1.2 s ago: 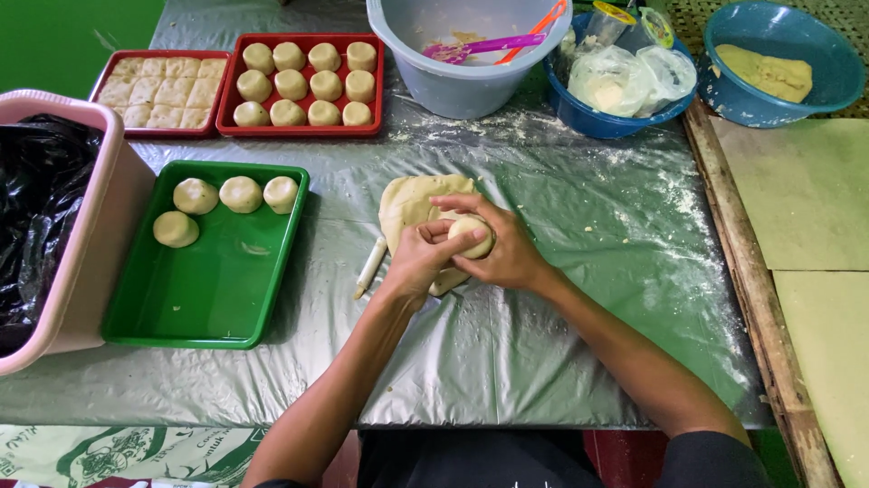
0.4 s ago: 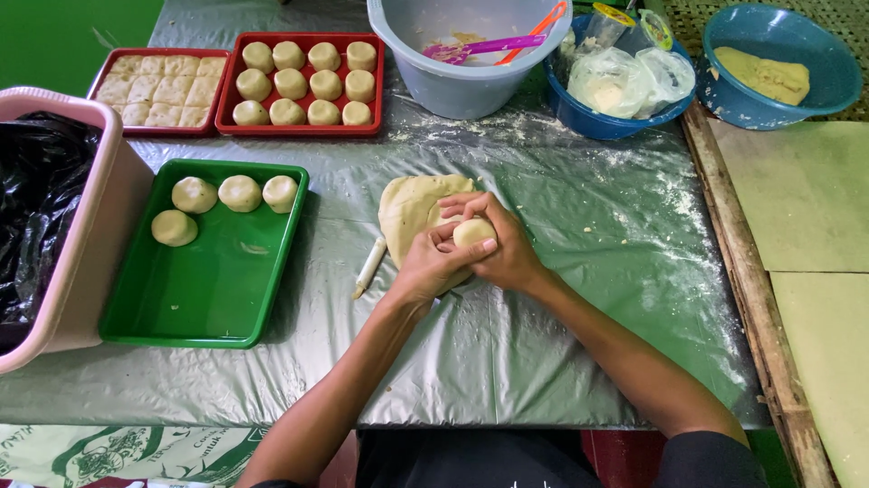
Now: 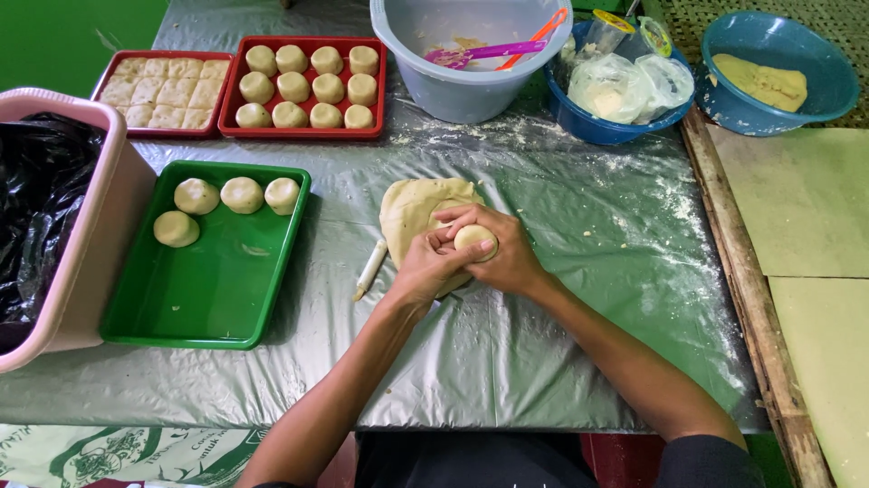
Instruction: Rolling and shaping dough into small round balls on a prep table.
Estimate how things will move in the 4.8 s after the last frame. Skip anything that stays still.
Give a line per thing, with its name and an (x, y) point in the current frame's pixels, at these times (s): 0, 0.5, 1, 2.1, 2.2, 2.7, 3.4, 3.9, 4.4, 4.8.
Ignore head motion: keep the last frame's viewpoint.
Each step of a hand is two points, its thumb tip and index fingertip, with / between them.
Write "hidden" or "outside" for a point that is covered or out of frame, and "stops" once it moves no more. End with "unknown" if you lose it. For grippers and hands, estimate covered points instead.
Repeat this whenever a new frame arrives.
left hand: (480, 250)/(473, 243) (479, 241)/(475, 238) (477, 238)/(456, 217) (485, 247)/(454, 200) (483, 246)/(454, 199) (469, 233)/(446, 199) (478, 250)/(445, 202) (476, 244)/(449, 205) (483, 246)/(455, 208) (475, 236)/(450, 204)
right hand: (441, 251)/(446, 238) (448, 257)/(433, 214) (442, 256)/(440, 217) (444, 245)/(454, 232) (440, 253)/(448, 228) (438, 259)/(439, 216) (439, 258)/(441, 238) (445, 263)/(436, 237) (453, 258)/(448, 241) (449, 261)/(441, 220)

